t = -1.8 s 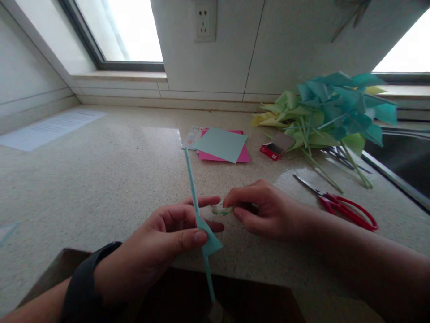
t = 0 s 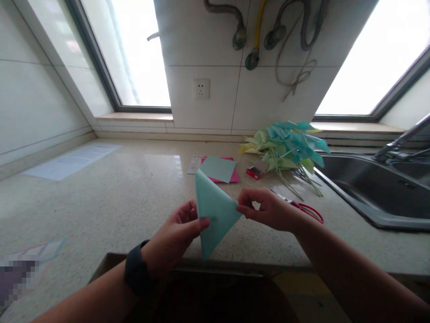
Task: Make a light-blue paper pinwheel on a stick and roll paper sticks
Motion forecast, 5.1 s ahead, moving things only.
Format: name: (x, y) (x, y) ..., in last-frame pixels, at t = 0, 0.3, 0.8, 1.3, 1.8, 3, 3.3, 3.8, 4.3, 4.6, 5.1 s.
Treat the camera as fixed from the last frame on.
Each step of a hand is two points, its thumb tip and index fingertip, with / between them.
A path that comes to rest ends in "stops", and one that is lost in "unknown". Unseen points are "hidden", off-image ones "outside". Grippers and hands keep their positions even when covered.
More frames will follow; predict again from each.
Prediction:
light-blue rolled paper sheet: (213, 214) (233, 226) (250, 242) (258, 249) (241, 258) (230, 234) (227, 233) (228, 227) stops
left hand: (211, 219)/(211, 209) (222, 239)/(216, 233) (232, 263)/(231, 268) (221, 264)/(235, 278) (225, 264)/(225, 273) (225, 268)/(232, 267) (225, 268)/(236, 259) (221, 270)/(234, 262) stops
right hand: (237, 211)/(244, 214) (261, 226)/(264, 230) (274, 224)/(275, 229) (280, 212)/(278, 216) (277, 214)/(277, 215) (260, 227)/(257, 222) (262, 236)/(260, 234) (245, 263)/(236, 255) (251, 275)/(242, 265) (250, 277)/(240, 264) (250, 278)/(239, 260)

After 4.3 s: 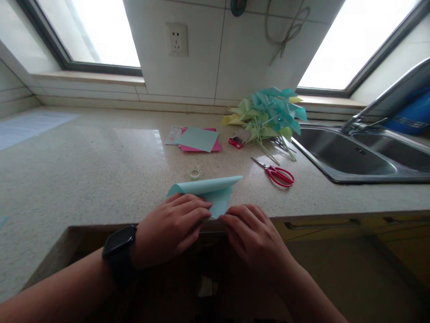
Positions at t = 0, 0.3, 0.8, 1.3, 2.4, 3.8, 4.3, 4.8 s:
left hand: (200, 227)/(213, 218) (198, 228)/(212, 221) (198, 228)/(212, 219) (199, 228)/(212, 220) (200, 228)/(212, 220) (201, 224)/(210, 216) (197, 224)/(211, 210) (195, 221)/(209, 209)
right hand: (229, 227)/(220, 220) (227, 229)/(219, 220) (228, 230)/(218, 216) (229, 232)/(219, 217) (222, 227)/(214, 204) (221, 231)/(215, 210) (216, 235)/(211, 205) (214, 235)/(210, 205)

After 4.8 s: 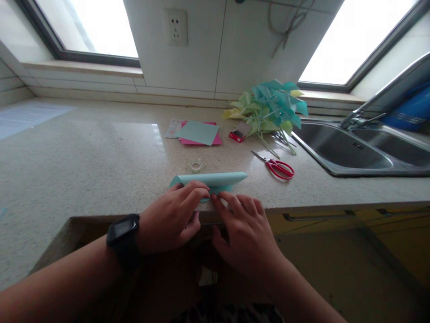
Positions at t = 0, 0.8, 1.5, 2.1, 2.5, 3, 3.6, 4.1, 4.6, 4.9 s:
left hand: (197, 212)/(211, 200) (197, 212)/(210, 201) (201, 208)/(206, 200) (204, 205)/(202, 195) (204, 211)/(205, 192) (202, 218)/(208, 203) (206, 222)/(212, 202) (208, 215)/(213, 197) (210, 211)/(211, 202) (212, 215)/(214, 201)
right hand: (216, 225)/(212, 197) (214, 222)/(210, 190) (217, 217)/(214, 191) (213, 216)/(211, 188) (212, 215)/(210, 190) (220, 220)/(214, 203) (222, 222)/(215, 202) (221, 213)/(217, 195) (221, 213)/(219, 191) (223, 212)/(221, 191)

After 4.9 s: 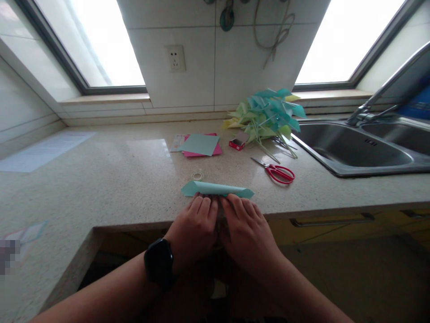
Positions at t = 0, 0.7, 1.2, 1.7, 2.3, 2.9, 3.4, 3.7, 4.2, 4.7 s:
left hand: (214, 222)/(215, 208) (214, 223)/(217, 204) (213, 224)/(218, 206) (212, 222)/(217, 208) (213, 222)/(217, 207) (217, 221)/(219, 206) (217, 224)/(220, 198) (218, 224)/(219, 197) (217, 223)/(218, 201) (218, 222)/(220, 191)
right hand: (224, 219)/(221, 199) (224, 224)/(222, 205) (227, 229)/(222, 206) (231, 228)/(225, 209) (228, 222)/(224, 206) (230, 220)/(226, 200) (228, 220)/(225, 197) (229, 220)/(226, 196) (227, 221)/(227, 192) (226, 220)/(228, 190)

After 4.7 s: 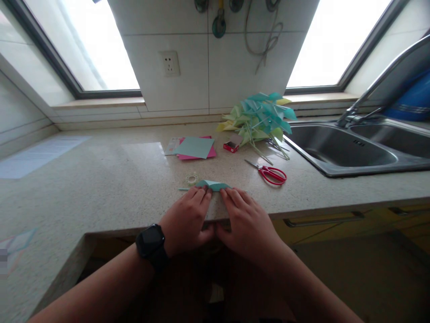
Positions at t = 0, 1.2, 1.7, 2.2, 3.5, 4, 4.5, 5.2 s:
light-blue rolled paper sheet: (214, 187) (214, 181) (216, 180) (216, 178) (216, 177) (220, 207) (209, 231) (211, 235)
left hand: (212, 224)/(214, 194) (214, 206)/(213, 183) (219, 200)/(213, 177) (219, 192)/(211, 170) (215, 178)/(218, 172) (223, 207)/(222, 210) (217, 234)/(214, 233) (222, 245)/(228, 239)
right hand: (220, 223)/(222, 192) (220, 206)/(222, 180) (220, 198)/(222, 174) (220, 190)/(222, 169) (223, 175)/(222, 178) (236, 198)/(238, 196) (213, 228)/(217, 231) (210, 234)/(211, 232)

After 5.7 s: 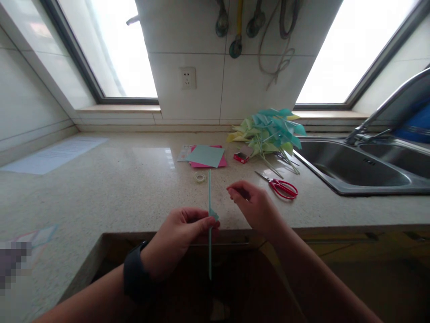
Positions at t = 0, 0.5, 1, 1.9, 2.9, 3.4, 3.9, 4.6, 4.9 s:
light-blue rolled paper sheet: (211, 220) (195, 199) (195, 194) (194, 198) (196, 199) (193, 198) (197, 201) stops
small roll of clear tape: (200, 178) (199, 179) (203, 190) (207, 194) stops
left hand: (220, 221)/(220, 226) (200, 195)/(201, 200) (200, 194)/(204, 195) (199, 197)/(203, 198) (201, 198)/(206, 199) (197, 196)/(200, 198) (201, 200)/(204, 203) stops
right hand: (229, 191)/(226, 194) (205, 182)/(201, 180) (211, 193)/(211, 191) (217, 198)/(214, 203) (216, 203)/(216, 207) (212, 199)/(207, 205) (209, 199)/(216, 206) (217, 200)/(215, 205) (218, 200)/(216, 205)

